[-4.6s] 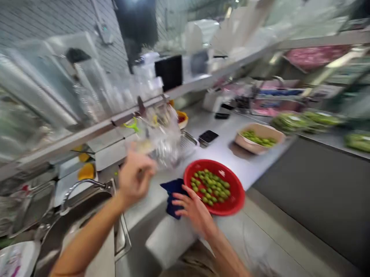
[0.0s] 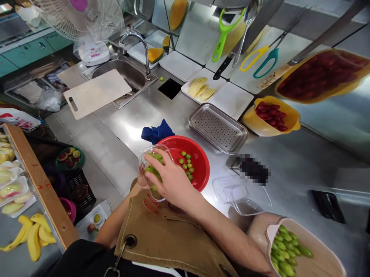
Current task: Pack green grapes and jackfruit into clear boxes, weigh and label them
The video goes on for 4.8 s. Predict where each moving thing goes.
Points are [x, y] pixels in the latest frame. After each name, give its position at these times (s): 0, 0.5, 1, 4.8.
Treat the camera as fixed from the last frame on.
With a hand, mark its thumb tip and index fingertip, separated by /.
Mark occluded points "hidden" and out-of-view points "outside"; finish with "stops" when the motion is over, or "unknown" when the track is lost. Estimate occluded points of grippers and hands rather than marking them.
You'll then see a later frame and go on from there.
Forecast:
portion of green grapes: [154, 169] [149, 172] [152, 173] [145, 168]
right hand: [149, 171]/[145, 158] [170, 180]/[168, 156] [166, 188]/[163, 177] unknown

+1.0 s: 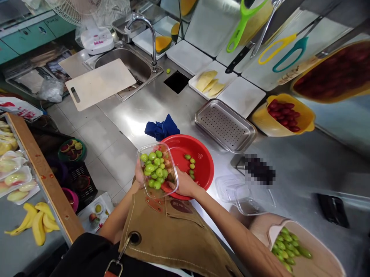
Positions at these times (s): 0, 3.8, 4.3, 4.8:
clear plastic box: [158, 170] [151, 166] [154, 167] [159, 163]
portion of green grapes: [155, 169] [148, 164] [151, 165] [156, 162]
left hand: [140, 158]/[156, 155] [133, 156]/[147, 149] [135, 156]/[153, 147] [142, 152]/[160, 149]

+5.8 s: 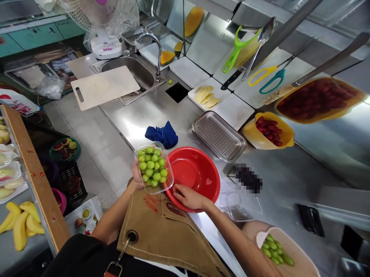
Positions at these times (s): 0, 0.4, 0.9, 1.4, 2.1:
clear plastic box: [154, 168] [157, 177] [164, 179] [194, 207] outside
portion of green grapes: [153, 166] [155, 175] [162, 177] [194, 206] outside
left hand: [138, 154]/[156, 150] [139, 164]/[156, 159] [150, 165]/[166, 161] [191, 190]/[201, 186] [245, 270]/[248, 251]
right hand: [172, 194]/[175, 196] [173, 196]/[172, 196] [197, 183]/[194, 179] [283, 262]/[278, 247] [258, 262]/[252, 241]

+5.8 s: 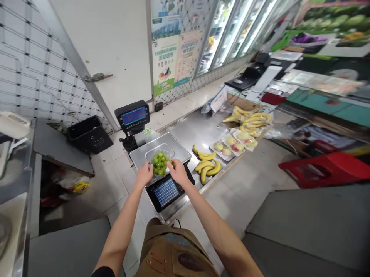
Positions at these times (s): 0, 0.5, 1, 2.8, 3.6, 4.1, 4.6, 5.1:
clear plastic box: [160, 162] [196, 236] outside hidden hidden hidden outside [175, 223]
clear plastic lid: hidden hidden hidden hidden hidden hidden outside [175, 219]
portion of green grapes: [160, 163] [196, 238] outside hidden hidden hidden outside [175, 223]
right hand: [164, 163]/[166, 163] outside unknown

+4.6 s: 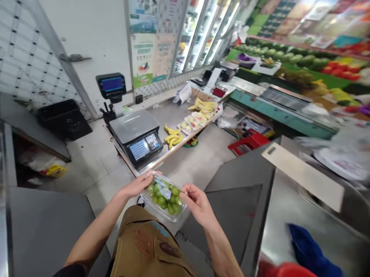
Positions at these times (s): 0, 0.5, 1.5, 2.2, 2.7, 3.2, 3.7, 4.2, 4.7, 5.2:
clear plastic box: [165, 198] [146, 153] [141, 124] [141, 124] [141, 124] [141, 124] [141, 124] [142, 123] [143, 205] outside
clear plastic lid: [165, 195] [146, 152] [140, 123] [140, 123] [140, 123] [140, 123] [140, 123] [140, 122] [141, 206] outside
white price label: hidden hidden hidden hidden hidden [161, 126] [144, 124] [144, 123] [146, 205] outside
portion of green grapes: [165, 199] [146, 153] [141, 125] [141, 125] [141, 125] [141, 125] [141, 125] [141, 124] [145, 204] outside
left hand: [153, 174]/[160, 176] [132, 144]/[138, 149] [149, 146]/[150, 151] [153, 150]/[151, 156] [151, 150]/[150, 156] [148, 148]/[148, 153] [143, 149]/[143, 155] [140, 182]/[143, 188] outside outside
right hand: [180, 191]/[182, 195] [155, 151]/[159, 154] [155, 147]/[158, 139] [163, 138]/[159, 138] [159, 136]/[156, 135] [163, 125]/[162, 130] [145, 121]/[146, 118] [144, 118]/[146, 118] [142, 197]/[134, 191] outside

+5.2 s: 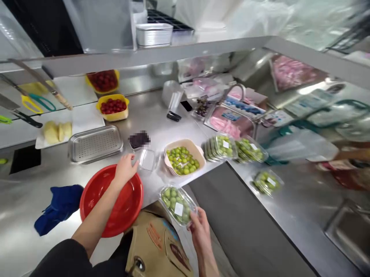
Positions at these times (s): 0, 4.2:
red plastic basin: [112, 200] outside

